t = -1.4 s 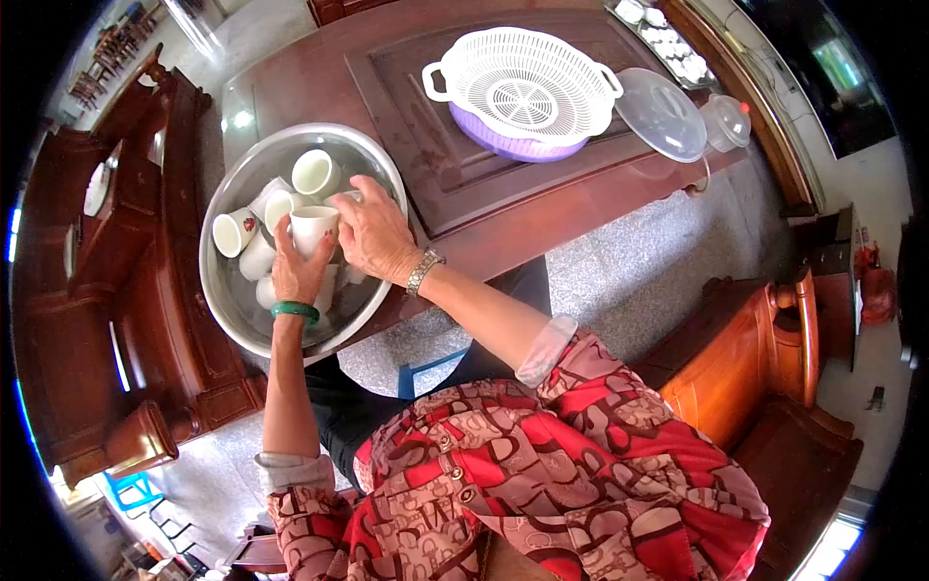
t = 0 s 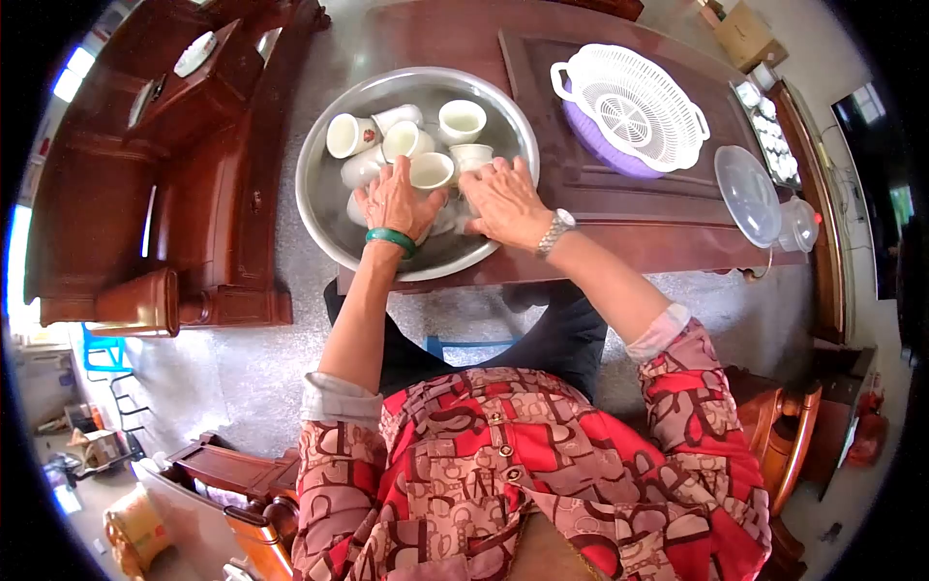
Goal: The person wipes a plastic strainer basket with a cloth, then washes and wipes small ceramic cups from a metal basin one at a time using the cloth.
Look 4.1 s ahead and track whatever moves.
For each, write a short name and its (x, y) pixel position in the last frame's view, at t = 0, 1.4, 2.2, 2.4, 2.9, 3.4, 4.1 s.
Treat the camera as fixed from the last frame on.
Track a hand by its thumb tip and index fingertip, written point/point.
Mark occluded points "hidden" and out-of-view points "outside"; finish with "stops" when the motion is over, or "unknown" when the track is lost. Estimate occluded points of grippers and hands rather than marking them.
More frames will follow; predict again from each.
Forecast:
white cloth: hidden hidden hidden (401, 150) (418, 133) (437, 116) (390, 104)
left hand: (440, 193)/(406, 165) (365, 123)/(401, 113) (390, 119)/(442, 109) (380, 129)/(415, 124) (436, 122)/(438, 126) (422, 133)/(430, 146) (356, 41)/(360, 55)
right hand: (463, 213)/(472, 195) (373, 148)/(385, 145) (399, 139)/(399, 119) (403, 177)/(422, 145) (408, 151)/(419, 142) (447, 103)/(453, 95) (423, 104)/(411, 89)

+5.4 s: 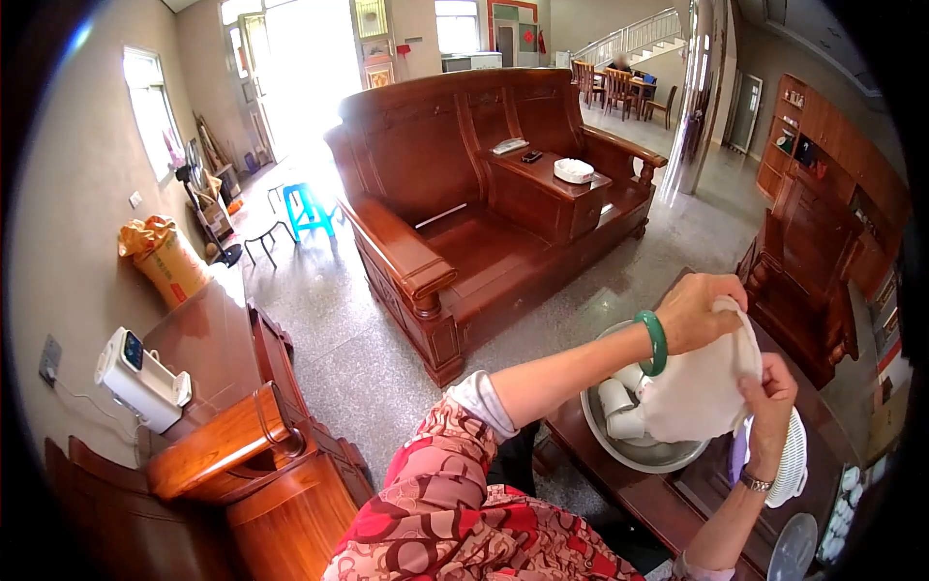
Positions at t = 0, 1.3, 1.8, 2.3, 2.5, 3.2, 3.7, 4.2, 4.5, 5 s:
white cloth: (703, 381) (698, 370) (693, 362) (693, 384) (687, 382) (708, 368) (714, 368) (686, 379) (691, 397) (695, 384)
left hand: (735, 320)/(730, 309) (711, 298)/(700, 303) (696, 302)/(689, 322) (725, 366)/(730, 364) (706, 358)/(716, 351) (724, 335)/(731, 355) (694, 396)/(698, 383) (688, 369)/(696, 361) (701, 388)/(711, 373) (687, 406)/(695, 397)
right hand: (746, 374)/(748, 368) (776, 380)/(762, 389) (756, 367)/(748, 371) (720, 368)/(703, 368) (746, 367)/(748, 348) (704, 369)/(717, 366) (732, 357)/(732, 355) (724, 397)/(730, 387) (693, 394)/(697, 388) (707, 397)/(720, 374)

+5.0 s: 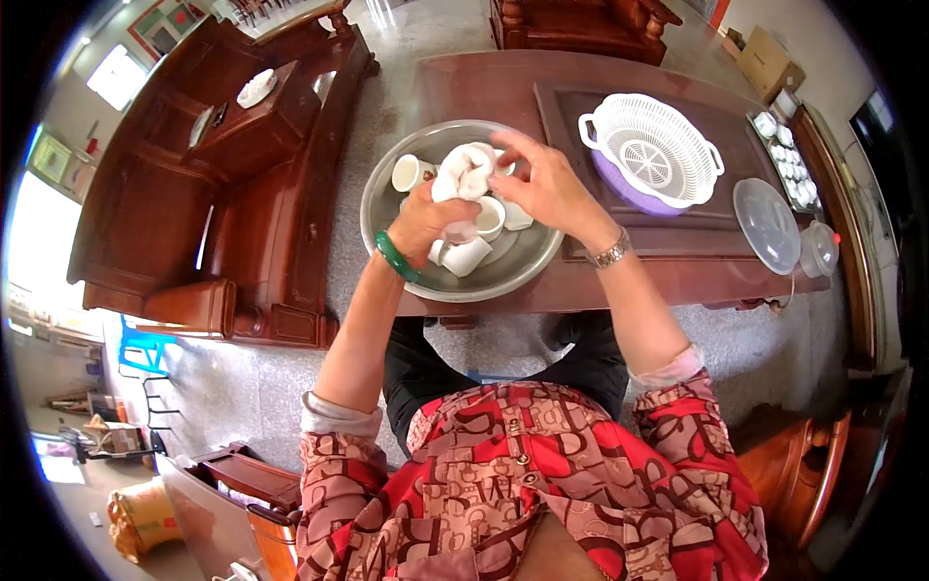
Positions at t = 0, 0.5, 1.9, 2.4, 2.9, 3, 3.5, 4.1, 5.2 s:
white cloth: (464, 177) (480, 205) (477, 193) (469, 191) (468, 199) (470, 201) (465, 204) (514, 159) (674, 171)
left hand: (476, 209)/(482, 187) (468, 220)/(466, 198) (473, 207)/(458, 198) (488, 220)/(475, 213) (464, 202)/(449, 192) (465, 204)/(453, 190) (468, 220)/(468, 200) (528, 183)/(503, 156) (622, 193)/(628, 193)
right hand: (492, 178)/(489, 139) (488, 224)/(489, 218) (498, 213)/(476, 188) (490, 180)/(486, 172) (475, 225)/(484, 235) (477, 228)/(485, 237) (482, 206)/(483, 199) (524, 162)/(518, 174) (677, 180)/(674, 177)

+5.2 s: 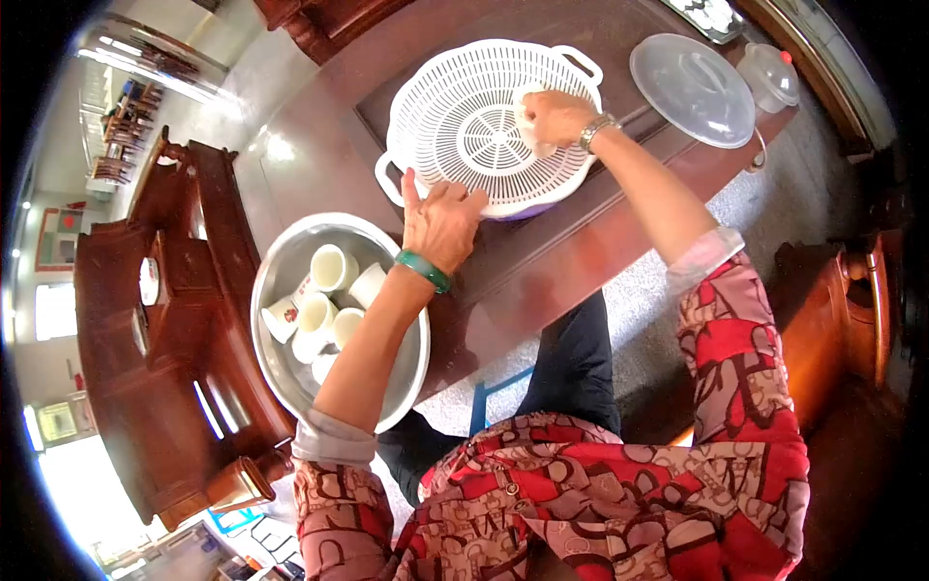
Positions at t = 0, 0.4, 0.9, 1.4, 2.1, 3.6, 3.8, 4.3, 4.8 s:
white cloth: (528, 116) (513, 118) (489, 81) (413, 133) (408, 166) (413, 159) stops
left hand: (467, 211)/(474, 208) (487, 237)/(482, 225) (486, 233)/(482, 222) stops
right hand: (537, 127)/(535, 120) (531, 136)/(534, 136) (480, 99)/(491, 102) (422, 149)/(407, 137) (410, 168)/(403, 161) (400, 154)/(410, 149) (399, 149)/(412, 139) (394, 144)/(407, 133) (409, 157)/(408, 149)

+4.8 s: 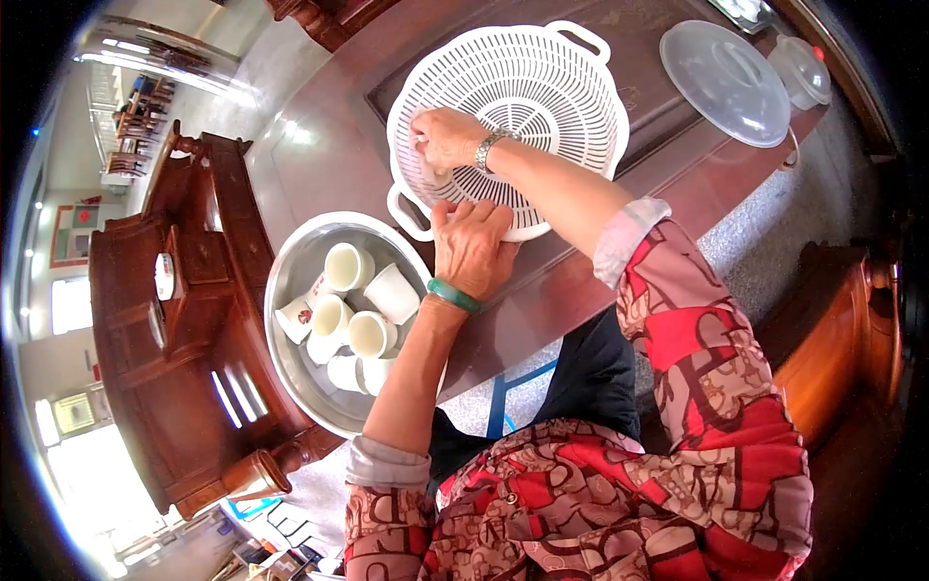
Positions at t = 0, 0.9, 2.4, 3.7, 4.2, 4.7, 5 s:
white cloth: (431, 160) (470, 127) (517, 93) (463, 136) (549, 187) (470, 170) (559, 178)
white plastic strainer basket: (508, 134) (504, 131) (501, 131) (492, 129) stops
left hand: (508, 234)/(503, 230) (516, 227)/(507, 219) (514, 226)/(505, 218) (511, 235)/(505, 216) (511, 232)/(493, 207) (538, 245)/(481, 167) (542, 249)/(492, 168)
right hand: (424, 152)/(423, 142) (473, 132)/(484, 135) (520, 94)/(521, 82) (446, 134)/(450, 120) (533, 189)/(525, 189) (494, 182)/(480, 171) (579, 169)/(568, 167)

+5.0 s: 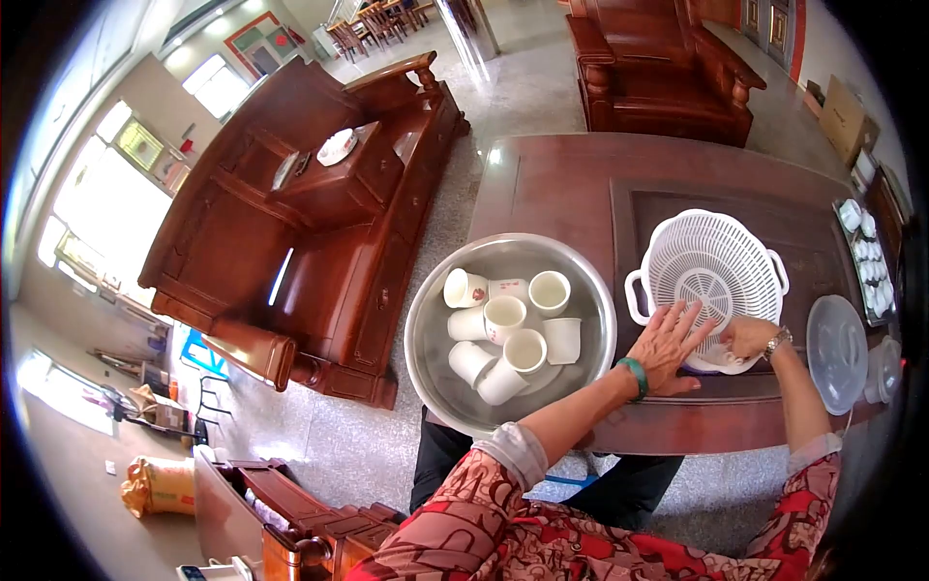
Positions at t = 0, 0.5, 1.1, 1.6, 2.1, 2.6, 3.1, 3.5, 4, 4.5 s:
white cloth: (717, 350) (688, 271) (701, 332) (723, 361) (660, 277) (658, 252) (656, 271) (743, 275) (722, 296) (697, 311)
white plastic strainer basket: (710, 289) (709, 287) (715, 309) (713, 305) (712, 294) (716, 290) (718, 281) (719, 291) (714, 297) (714, 297)
left hand: (694, 384)/(711, 317) (694, 385)/(708, 312) (674, 355)/(681, 306) (650, 344)/(654, 294) (644, 354)/(651, 294) (641, 359)/(652, 295) (642, 359)/(657, 295) (652, 354)/(663, 289) (604, 347)/(605, 296) (490, 382)/(487, 359)
right hand: (733, 353)/(725, 347) (691, 273)/(694, 266) (696, 329)/(705, 337) (719, 354)/(722, 345) (667, 278)/(675, 272) (661, 252)/(658, 250) (669, 280)/(668, 279) (742, 272)/(744, 274) (731, 299)/(729, 302) (704, 310)/(706, 309)

